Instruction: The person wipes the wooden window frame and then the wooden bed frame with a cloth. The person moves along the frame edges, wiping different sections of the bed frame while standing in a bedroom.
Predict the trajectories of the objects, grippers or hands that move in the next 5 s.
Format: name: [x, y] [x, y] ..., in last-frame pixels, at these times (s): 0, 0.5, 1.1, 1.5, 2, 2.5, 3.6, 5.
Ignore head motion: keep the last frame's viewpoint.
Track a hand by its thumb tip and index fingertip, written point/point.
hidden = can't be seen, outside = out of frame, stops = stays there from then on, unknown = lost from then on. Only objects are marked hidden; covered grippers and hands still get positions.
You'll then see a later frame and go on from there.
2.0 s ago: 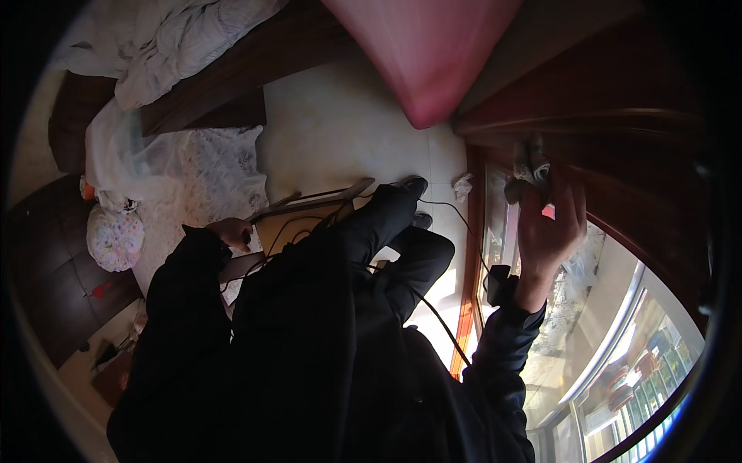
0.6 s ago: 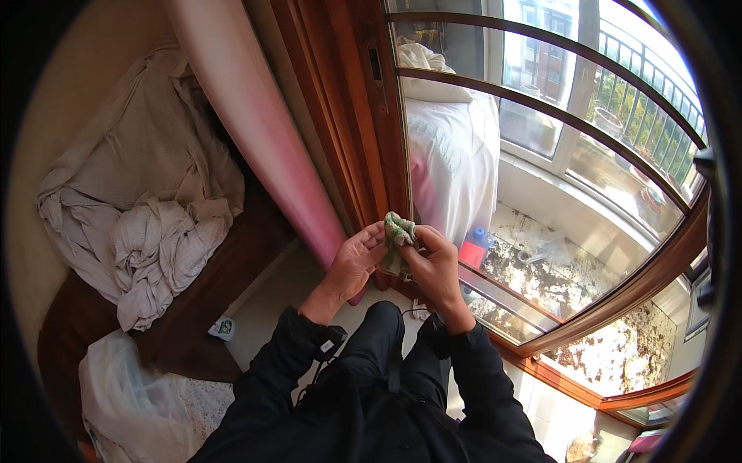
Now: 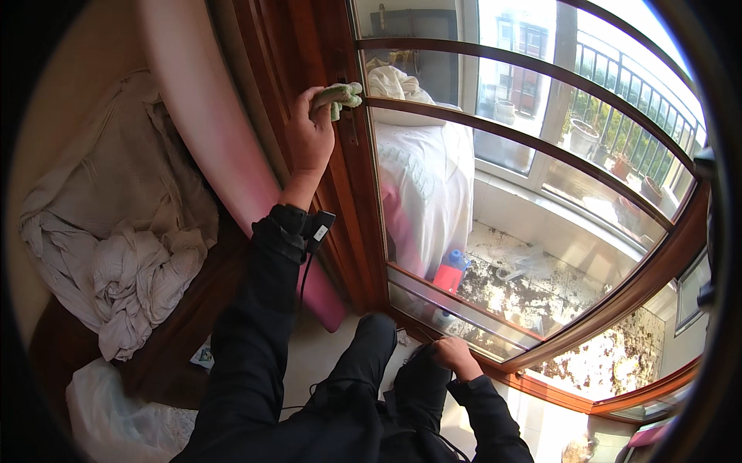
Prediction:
green cleaning cloth: [337, 97] [355, 82] [355, 84] [344, 69] [338, 81] [348, 109] [350, 110] [299, 72]
left hand: [325, 103]/[321, 90] [349, 98]/[347, 89] [351, 90]/[350, 76] [341, 72]/[337, 62] [336, 85]/[332, 76] [343, 108]/[344, 102] [344, 115]/[343, 101] [295, 77]/[286, 76]
right hand: [434, 355]/[437, 352] [426, 345]/[432, 341] [423, 344]/[427, 344] [425, 343]/[429, 344] [427, 343]/[430, 344] stops

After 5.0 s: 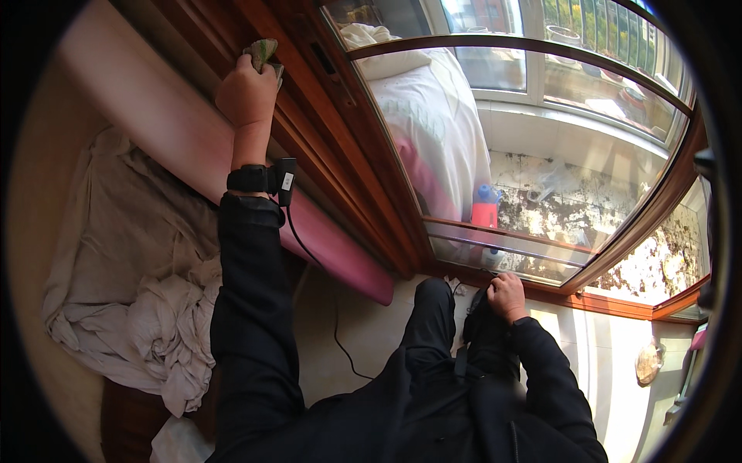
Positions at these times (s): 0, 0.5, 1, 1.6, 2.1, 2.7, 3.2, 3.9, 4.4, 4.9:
green cleaning cloth: [264, 56] [290, 91] [312, 119] [289, 85] [282, 69] [331, 144] [337, 154] [340, 156] [324, 122] [367, 168]
left hand: [262, 62]/[252, 65] [286, 94]/[282, 101] [319, 124]/[312, 123] [298, 95]/[290, 82] [280, 79]/[276, 68] [324, 146]/[324, 135] [335, 161]/[330, 151] [338, 159]/[332, 151] [323, 128]/[318, 117] [357, 171]/[358, 160]

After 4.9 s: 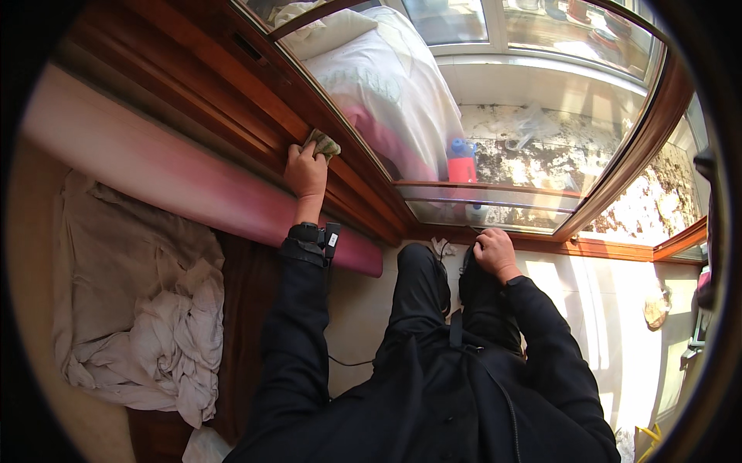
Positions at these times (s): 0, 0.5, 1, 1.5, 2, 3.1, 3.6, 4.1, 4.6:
green cleaning cloth: [323, 145] [321, 142] [261, 116] [219, 135] [306, 170] [300, 165] [258, 133] [297, 150] [326, 169]
left hand: [314, 150]/[313, 138] [316, 152]/[315, 141] [258, 126]/[252, 116] [225, 138]/[216, 137] [298, 179]/[299, 166] [288, 172]/[292, 158] [254, 140]/[251, 128] [292, 158]/[289, 149] [324, 175]/[321, 177]

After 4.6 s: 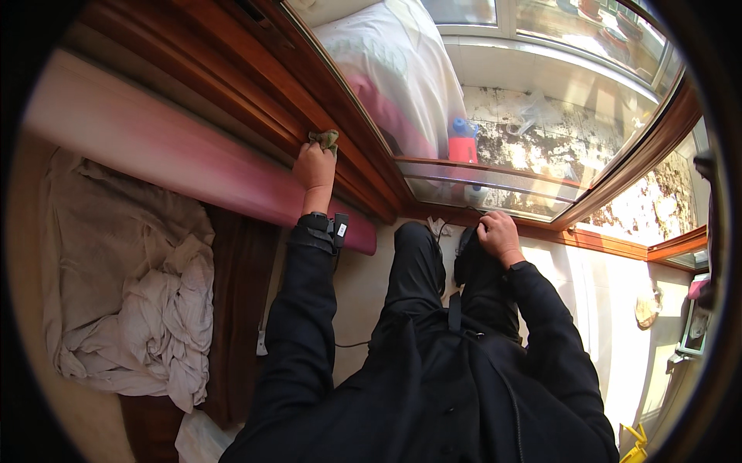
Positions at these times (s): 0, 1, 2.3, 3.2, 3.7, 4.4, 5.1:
green cleaning cloth: [325, 141] [318, 156] [339, 166] [348, 167] [355, 193] [305, 210] [384, 208]
left hand: [322, 147]/[319, 149] [311, 160]/[308, 150] [328, 170]/[326, 163] [340, 173]/[338, 171] [350, 194]/[353, 182] [298, 215]/[300, 205] [376, 216]/[374, 193]
right hand: [481, 224]/[483, 224] [481, 224]/[482, 224] [481, 224]/[482, 225] [482, 223]/[483, 223] [480, 222]/[481, 223] [385, 250]/[371, 241] [439, 248]/[434, 201]

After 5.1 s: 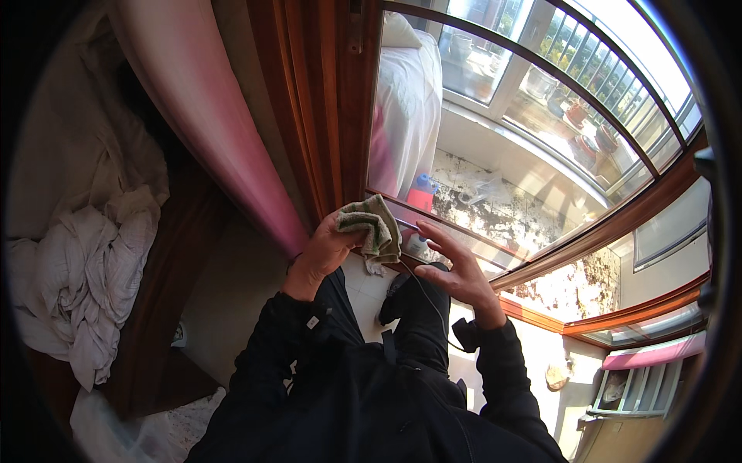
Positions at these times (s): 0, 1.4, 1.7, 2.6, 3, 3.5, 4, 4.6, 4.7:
green cleaning cloth: [373, 226] [371, 109] [376, 62] [376, 95] [376, 68] [361, 147] [362, 88] [358, 39] [353, 53]
left hand: [363, 231]/[368, 209] [322, 255]/[315, 263] [318, 248]/[312, 259] [317, 246]/[312, 257] stops
right hand: [418, 273]/[420, 233] [378, 111]/[379, 100] [386, 69]/[386, 60] [386, 97]/[386, 90] [384, 73]/[386, 66] [369, 143]/[370, 140] [372, 94]/[373, 89] [373, 39]/[372, 34] [368, 57]/[365, 54]

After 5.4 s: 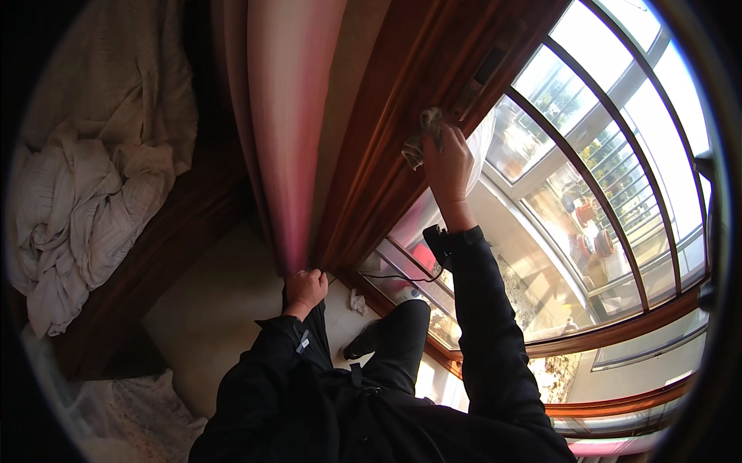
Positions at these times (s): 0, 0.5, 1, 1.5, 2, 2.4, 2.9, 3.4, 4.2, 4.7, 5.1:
green cleaning cloth: [424, 134] [443, 79] [428, 63] [391, 136] [462, 13] outside [431, 60] [396, 119] [366, 182] [361, 194] [362, 157]
right hand: [429, 133]/[435, 125] [446, 86]/[455, 74] [422, 72]/[434, 62] [397, 130]/[405, 121] [474, 4]/outside outside [442, 57]/[446, 48] [402, 124]/[408, 116] [374, 186]/[375, 183] [368, 200]/[370, 196] [368, 169]/[372, 156]

